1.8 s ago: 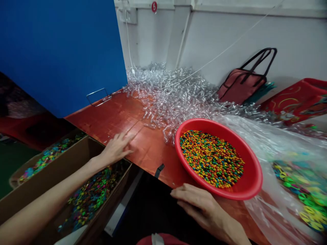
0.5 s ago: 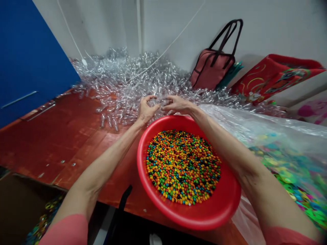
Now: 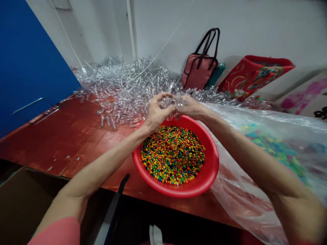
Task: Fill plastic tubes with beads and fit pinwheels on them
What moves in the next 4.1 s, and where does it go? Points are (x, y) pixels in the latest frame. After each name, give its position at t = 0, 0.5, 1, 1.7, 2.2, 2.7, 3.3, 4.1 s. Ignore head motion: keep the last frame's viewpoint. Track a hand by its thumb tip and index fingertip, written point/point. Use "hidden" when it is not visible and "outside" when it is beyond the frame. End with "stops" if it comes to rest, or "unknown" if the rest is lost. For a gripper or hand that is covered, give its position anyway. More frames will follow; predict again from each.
bunch of clear plastic tubes: (170, 103) (173, 158) stops
single clear plastic tube: hidden hidden hidden hidden (173, 148) (144, 187) (110, 236) outside
left hand: (175, 107)/(173, 98) (169, 144)/(172, 142) (160, 130)/(157, 129) (166, 153)/(171, 140) (171, 151)/(171, 145) (144, 193)/(139, 181) (120, 233)/(115, 218) (119, 242)/(114, 230)
right hand: (165, 111)/(167, 111) (189, 151)/(191, 150) (181, 148)/(183, 144) (175, 153)/(176, 154) (177, 148)/(183, 152) (149, 191)/(150, 196) outside outside

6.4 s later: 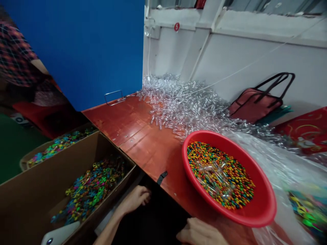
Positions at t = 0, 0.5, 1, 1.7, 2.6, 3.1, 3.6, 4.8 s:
bunch of clear plastic tubes: hidden (160, 120) (157, 121) (197, 130) (211, 144) (203, 138) stops
left hand: (156, 191)/(157, 192) (147, 124)/(157, 120) (156, 122)/(157, 123) (206, 127)/(199, 127) (230, 149)/(222, 150) (219, 141)/(209, 136) stops

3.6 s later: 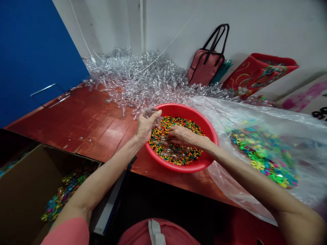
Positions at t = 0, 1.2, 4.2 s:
bunch of clear plastic tubes: (151, 114) (151, 115) (179, 131)
left hand: (164, 112)/(157, 110) (163, 112)/(158, 110) (178, 143)/(179, 138)

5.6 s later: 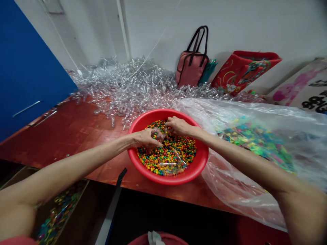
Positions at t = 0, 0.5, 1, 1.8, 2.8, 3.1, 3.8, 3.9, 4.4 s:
bunch of clear plastic tubes: (157, 135) (147, 121) (166, 136) (149, 121) (151, 129) (146, 123) (169, 136) (164, 133) (148, 123)
handful of colorful beads: (169, 127) (152, 146) (179, 126) (159, 143) (166, 134) (151, 137) (183, 124) (184, 118) (160, 125)
left hand: (163, 147)/(162, 140) (153, 128)/(152, 123) (167, 148)/(170, 142) (158, 130)/(154, 124) (153, 140)/(154, 133) (152, 131)/(152, 125) (169, 146)/(171, 143) (169, 142)/(169, 138) (155, 130)/(154, 127)
right hand: (167, 130)/(166, 130) (156, 153)/(149, 153) (170, 135)/(167, 129) (159, 149)/(154, 147) (164, 141)/(161, 138) (156, 144)/(151, 148) (177, 129)/(176, 125) (175, 123)/(176, 121) (153, 129)/(155, 126)

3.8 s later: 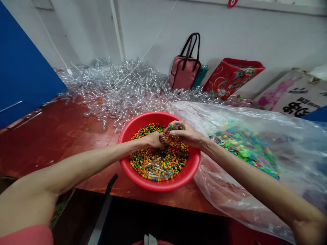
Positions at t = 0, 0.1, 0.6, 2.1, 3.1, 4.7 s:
bunch of clear plastic tubes: (162, 139) (157, 137) (140, 126) (144, 129) (143, 130) (133, 125)
handful of colorful beads: (176, 127) (176, 122) (153, 128) hidden hidden hidden
left hand: (162, 149)/(165, 146) (162, 145)/(162, 141) (148, 134)/(146, 130) (152, 137)/(150, 132) (150, 138)/(148, 133) (143, 128)/(140, 125)
right hand: (170, 132)/(169, 128) (168, 127)/(169, 125) (146, 132)/(149, 129) (161, 152)/(159, 149) (167, 145)/(162, 141) (158, 143)/(151, 137)

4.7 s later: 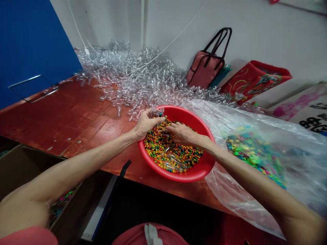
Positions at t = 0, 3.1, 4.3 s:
bunch of clear plastic tubes: (157, 114) (155, 118) (171, 136)
left hand: (167, 118)/(162, 115) (164, 126)/(160, 122) (168, 142)/(170, 138)
right hand: (173, 136)/(166, 129) (163, 149)/(155, 144) (191, 128)/(186, 128)

